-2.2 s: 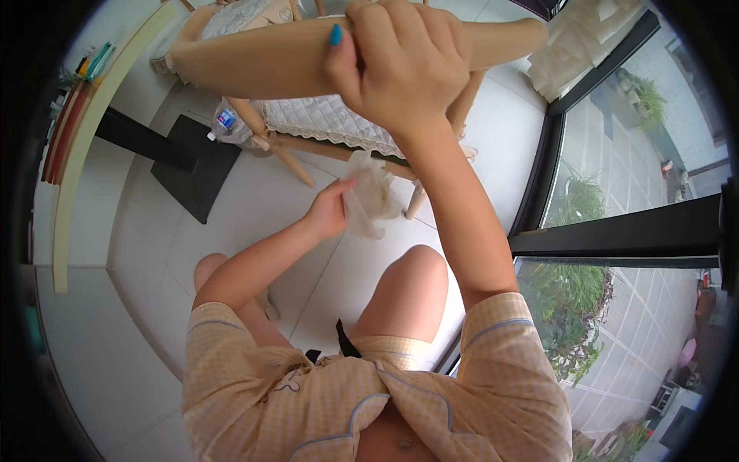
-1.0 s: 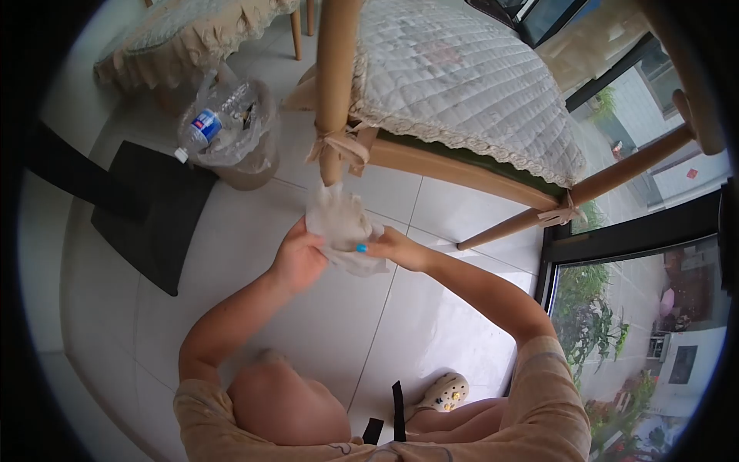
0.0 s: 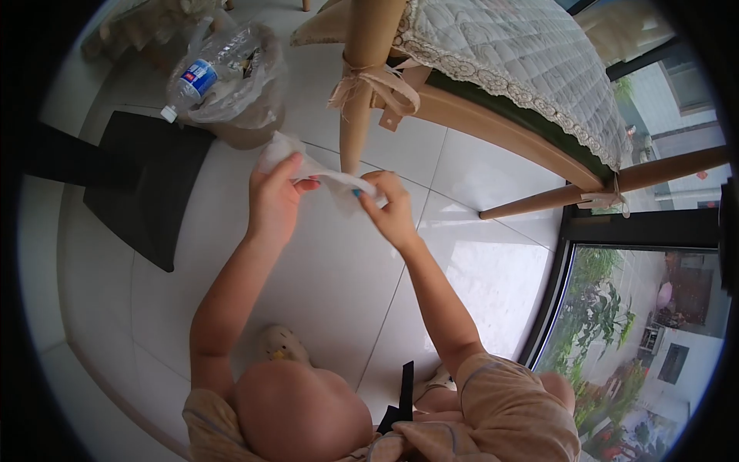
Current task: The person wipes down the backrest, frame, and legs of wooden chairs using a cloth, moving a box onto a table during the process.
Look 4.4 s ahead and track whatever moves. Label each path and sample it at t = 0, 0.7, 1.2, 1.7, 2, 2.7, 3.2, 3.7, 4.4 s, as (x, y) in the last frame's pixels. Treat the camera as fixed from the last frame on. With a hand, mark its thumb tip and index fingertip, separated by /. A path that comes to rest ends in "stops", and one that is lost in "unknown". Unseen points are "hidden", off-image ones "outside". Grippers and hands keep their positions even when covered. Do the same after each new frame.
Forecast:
white wiping cloth: (321, 174) (363, 127) (357, 110) (364, 141) (365, 175) (354, 112) (360, 116) (361, 180) (360, 117)
left hand: (296, 157)/(295, 147) (378, 122)/(361, 99) (374, 102)/(362, 77) (372, 140)/(362, 125) (362, 171)/(359, 162) (370, 103)/(356, 80) (382, 107)/(355, 81) (360, 176)/(355, 168) (375, 106)/(355, 74)
right hand: (362, 196)/(363, 185) (389, 177)/(401, 149) (415, 117)/(433, 41) (425, 101)/(433, 45) (416, 92)/(437, 41) (455, 74)/(458, 33) (446, 61)/(454, 35) (433, 66)/(444, 41) (437, 68)/(449, 39)

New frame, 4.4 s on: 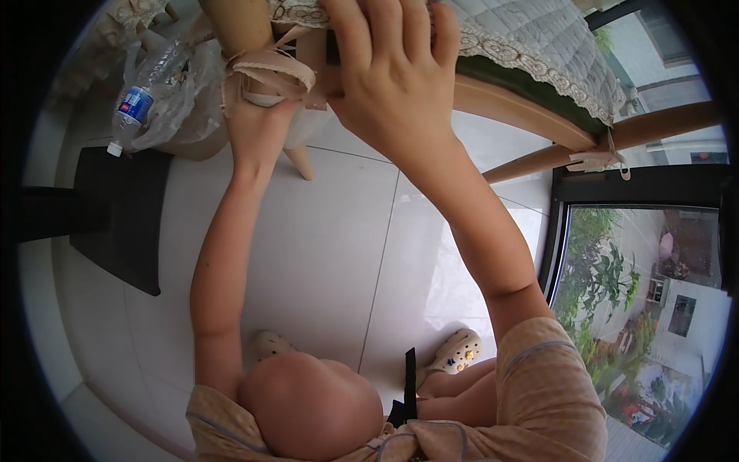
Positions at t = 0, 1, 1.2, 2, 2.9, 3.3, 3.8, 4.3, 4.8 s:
white wiping cloth: (283, 109) (317, 158) (293, 125) (311, 145) (285, 111) (296, 128) (321, 163) (353, 200) (531, 155)
left hand: (297, 92)/(269, 62) (323, 156)/(314, 151) (309, 99)/(285, 80) (319, 152)/(309, 147) (306, 90)/(269, 62) (313, 109)/(288, 97) (320, 161)/(312, 152) (350, 194)/(347, 178) (529, 175)/(534, 149)
right hand: (340, 29)/outside (329, 39)/outside (339, 43)/outside (340, 19)/outside (326, 27)/outside (348, 5)/outside (359, 27)/outside (475, 219)/(499, 227) (553, 203)/(563, 209)

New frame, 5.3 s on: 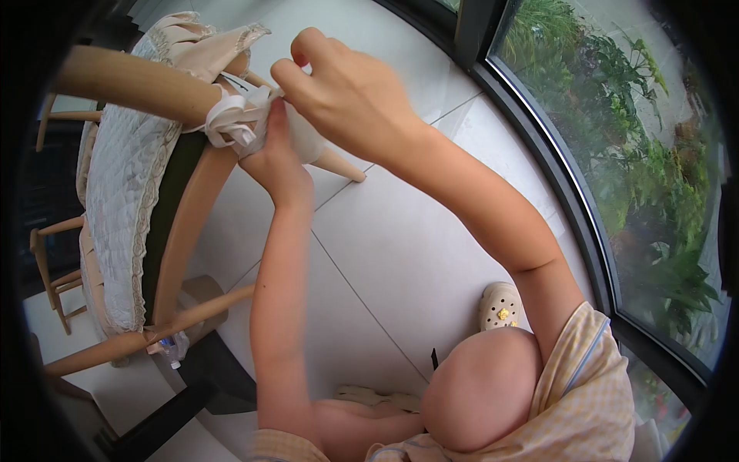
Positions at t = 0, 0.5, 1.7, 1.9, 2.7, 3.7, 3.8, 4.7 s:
white wiping cloth: (289, 133) (287, 160) (277, 114) (298, 131) (283, 124) (310, 161) (293, 151) (353, 192)
left hand: (284, 98)/(255, 90) (292, 139)/(301, 136) (273, 107)/(246, 107) (307, 128)/(293, 131) (288, 109)/(267, 113) (294, 215)/(283, 191) (262, 219)/(257, 196) (228, 168)/(182, 148)
right hand: (306, 91)/(308, 86) (301, 159)/(279, 112) (331, 126)/(328, 116) (329, 128)/(327, 119) (323, 152)/(320, 109) (296, 165)/(297, 148) (276, 156)/(276, 132) (340, 182)/(343, 176)

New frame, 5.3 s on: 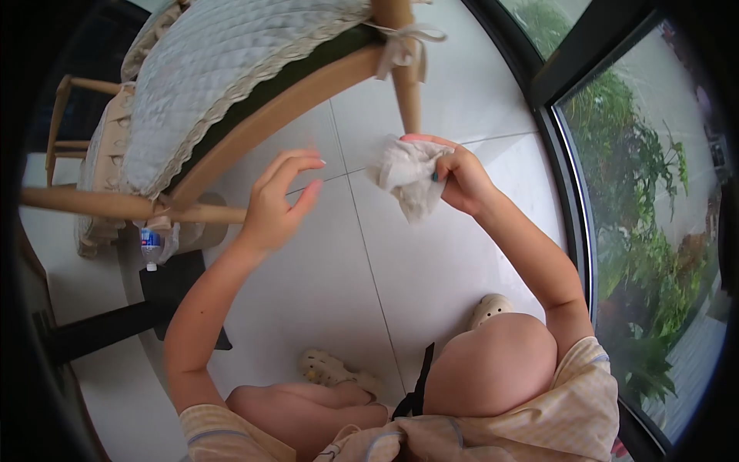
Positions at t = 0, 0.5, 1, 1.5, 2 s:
white wiping cloth: (410, 176) (165, 228) (219, 235) (295, 236) (229, 124)
wooden chair with quilted seat cover: (225, 69) (225, 69) (217, 71) (257, 25) (293, 6)
left hand: (313, 191)/(317, 160) (148, 231)/(149, 223) (180, 203)/(184, 193) (300, 175)/(313, 145) (216, 90)/(207, 85)
right hand: (443, 177)/(404, 143) (189, 189)/(159, 172) (212, 164)/(183, 166) (371, 31)/(353, 19) (368, 32)/outside

